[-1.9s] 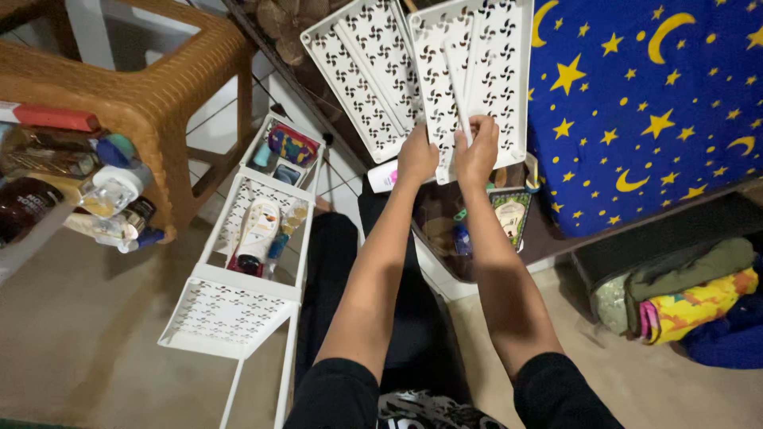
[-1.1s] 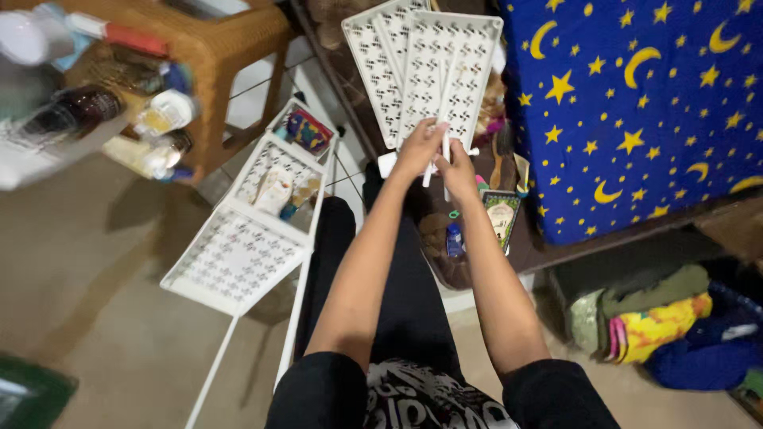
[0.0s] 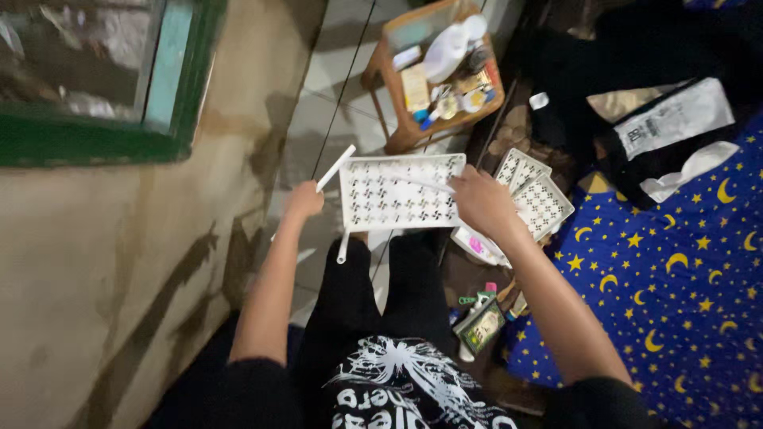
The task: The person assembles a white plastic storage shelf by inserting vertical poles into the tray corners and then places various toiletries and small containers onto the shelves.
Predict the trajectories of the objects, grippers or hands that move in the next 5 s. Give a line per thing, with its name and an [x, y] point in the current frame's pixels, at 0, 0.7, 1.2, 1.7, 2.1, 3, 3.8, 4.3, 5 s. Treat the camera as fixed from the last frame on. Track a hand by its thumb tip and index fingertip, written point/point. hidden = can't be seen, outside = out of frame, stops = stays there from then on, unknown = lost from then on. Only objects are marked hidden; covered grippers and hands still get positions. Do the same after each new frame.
white plastic pole: [426, 184] [361, 150] [370, 167] [367, 169] [359, 171] [336, 176] stops
white plastic pole: [325, 179] [345, 168] [340, 162] [343, 160] [289, 148] [493, 147] [488, 157] [486, 181] [471, 241]
white tiered storage shelf: [402, 192] [417, 187] [417, 176] [417, 176] [399, 171] [403, 192] stops
left hand: [325, 188]/[321, 186] [366, 172]/[365, 157] [357, 168]/[360, 156] [364, 174]/[364, 161] [320, 161]/[324, 151] [453, 179]/[438, 162] [445, 193]/[437, 162] [442, 195]/[436, 165] [436, 196]/[429, 169]
right hand: [455, 195]/[450, 185] [380, 153]/[381, 151] [359, 174]/[353, 149] [354, 172]/[356, 155] [312, 176]/[308, 162] [515, 164]/[514, 150] [503, 157]/[502, 155] [472, 175]/[474, 169] [455, 170]/[459, 155]

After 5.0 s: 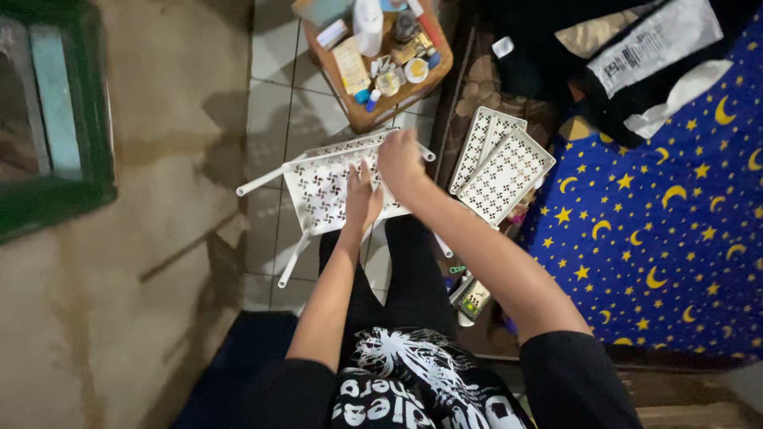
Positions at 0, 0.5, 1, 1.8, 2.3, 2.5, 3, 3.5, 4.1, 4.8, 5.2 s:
white perforated plastic tray: [507, 176] [507, 176] [496, 176] [495, 189] [544, 214] [520, 195] [370, 203] [377, 211] [376, 228] [381, 219] [380, 219]
white tiered storage shelf: [346, 187] [363, 190] [363, 190] [363, 190] [363, 190] [363, 190] [363, 190] hidden hidden hidden hidden
left hand: [381, 188]/[368, 160] [501, 187]/[503, 175] [464, 192]/[462, 182] [509, 160]/[495, 139] [562, 147]/[549, 138] [454, 152]/[444, 134] [279, 253]/[269, 238] [291, 270]/[278, 257] [303, 278]/[283, 258] [297, 285]/[294, 268] [296, 286]/[292, 266]
right hand: [388, 163]/[390, 144] [516, 209]/[513, 199] [492, 222]/[500, 212] [494, 230]/[497, 225] [571, 258]/[574, 245] [602, 255]/[608, 233] [478, 246]/[482, 216] [479, 252]/[484, 225] [359, 319]/[354, 299] [345, 313]/[322, 312] [344, 312]/[321, 310]

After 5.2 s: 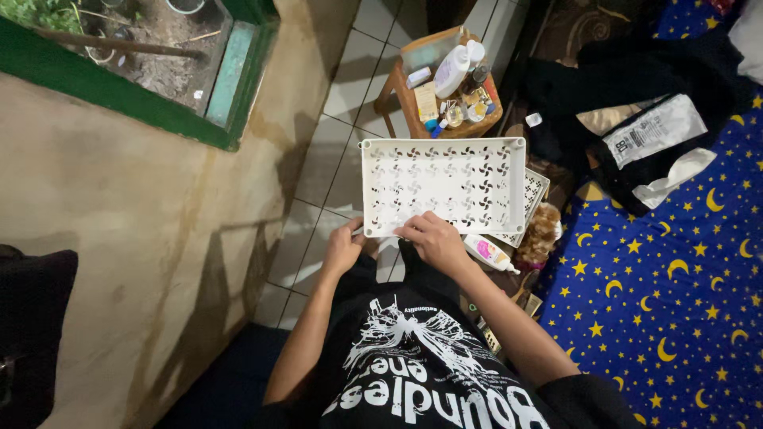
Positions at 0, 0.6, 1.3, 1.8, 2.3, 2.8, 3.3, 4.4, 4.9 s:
white perforated plastic tray: [444, 186] [444, 184] [446, 183] [444, 187] [445, 186] [438, 195] [433, 192] [430, 191] [425, 183]
left hand: [366, 233]/[365, 219] [369, 231]/[367, 221] [371, 230]/[367, 221] [359, 209]/[366, 210] [369, 211]/[367, 214] [357, 174]/[354, 154] [356, 166]/[356, 154] [353, 163]/[353, 152] [335, 157]/[340, 140]
right hand: [412, 239]/[397, 231] [413, 238]/[398, 230] [415, 234]/[400, 228] [394, 247]/[387, 231] [385, 235]/[383, 225] [368, 156]/[356, 151] [365, 157]/[357, 153] [357, 151]/[354, 148] [366, 154]/[358, 133]

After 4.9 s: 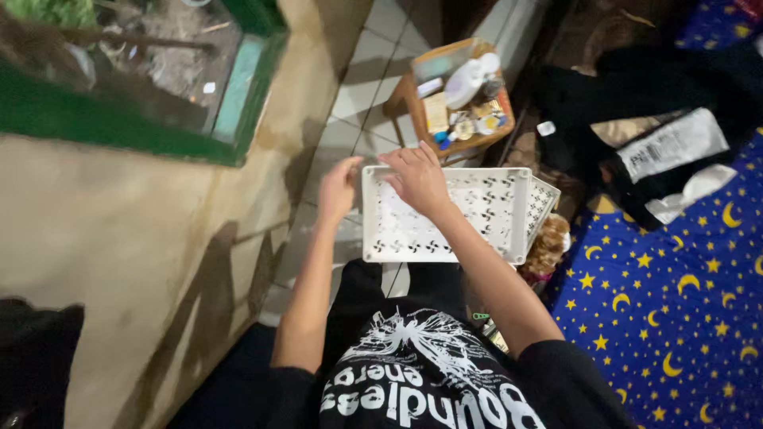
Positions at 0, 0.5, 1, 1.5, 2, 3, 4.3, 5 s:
white perforated plastic tray: [447, 214] [534, 223] [589, 210] [599, 206] [590, 205] [670, 215] [612, 260] [562, 246]
left hand: [352, 175]/[358, 158] [522, 184]/[515, 166] [543, 179]/[545, 175] [538, 180]/[541, 175] [532, 183]/[536, 176] [569, 194]/[577, 159] [543, 282]/[549, 274] [480, 236]/[479, 216]
right hand: [387, 179]/[380, 158] [553, 188]/[552, 174] [524, 189]/[526, 175] [531, 188]/[530, 174] [531, 190]/[531, 177] [551, 221]/[549, 209] [542, 276]/[545, 261] [547, 266]/[544, 256]

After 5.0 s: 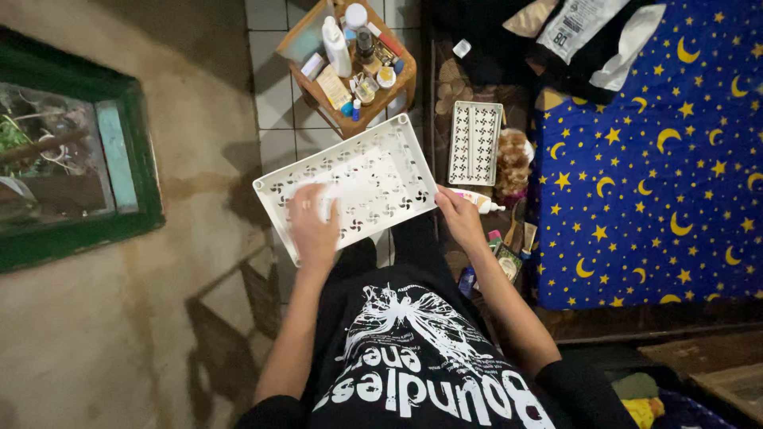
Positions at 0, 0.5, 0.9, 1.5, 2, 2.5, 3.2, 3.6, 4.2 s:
white perforated plastic tray: [346, 188] [324, 193] [275, 222] [187, 267] [136, 264] [110, 261] [100, 290] stops
white tiered storage shelf: hidden hidden hidden [249, 256] [203, 251] [181, 245] [176, 276] stops
left hand: [336, 203]/[320, 185] [292, 238]/[294, 230] [269, 262]/[274, 252] [231, 310]/[237, 299] [214, 302]/[216, 293] [206, 291]/[211, 280] [209, 317]/[216, 310] [284, 320]/[282, 328] [280, 259]/[280, 268]
right hand: [439, 194]/[437, 185] [419, 189]/[421, 180] [382, 195]/[379, 184] [289, 195]/[287, 185] [217, 186]/[217, 153] [224, 227]/[218, 188] [295, 248]/[292, 240] [302, 272]/[299, 265] [299, 248]/[285, 242]

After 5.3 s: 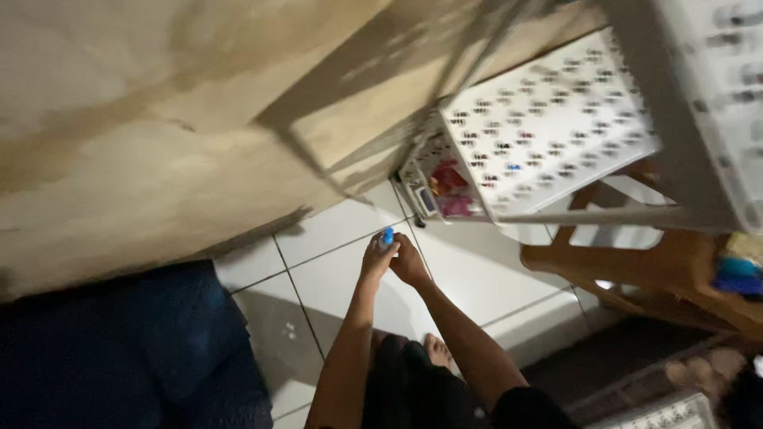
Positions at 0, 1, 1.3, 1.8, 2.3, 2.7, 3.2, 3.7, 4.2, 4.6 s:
small clear bottle with blue cap: [386, 240] outside [663, 96] [490, 69] [485, 70] [476, 70] hidden hidden hidden hidden
left hand: [401, 242]/[387, 227] [429, 275]/[433, 240] [404, 220]/[405, 201] [413, 181]/[409, 153] [403, 176]/[396, 149] [410, 160]/[402, 147] [403, 167]/[391, 140] [420, 255]/[416, 226] [568, 407]/[569, 373] [647, 326]/[650, 296]
right hand: [386, 255]/[391, 237] [456, 268]/[467, 243] [421, 226]/[424, 200] [412, 220]/[414, 201] [408, 220]/[408, 206] [402, 226]/[399, 216] [403, 231]/[398, 224] [466, 273]/[465, 262] [631, 385]/[621, 372] [722, 376]/[719, 361]

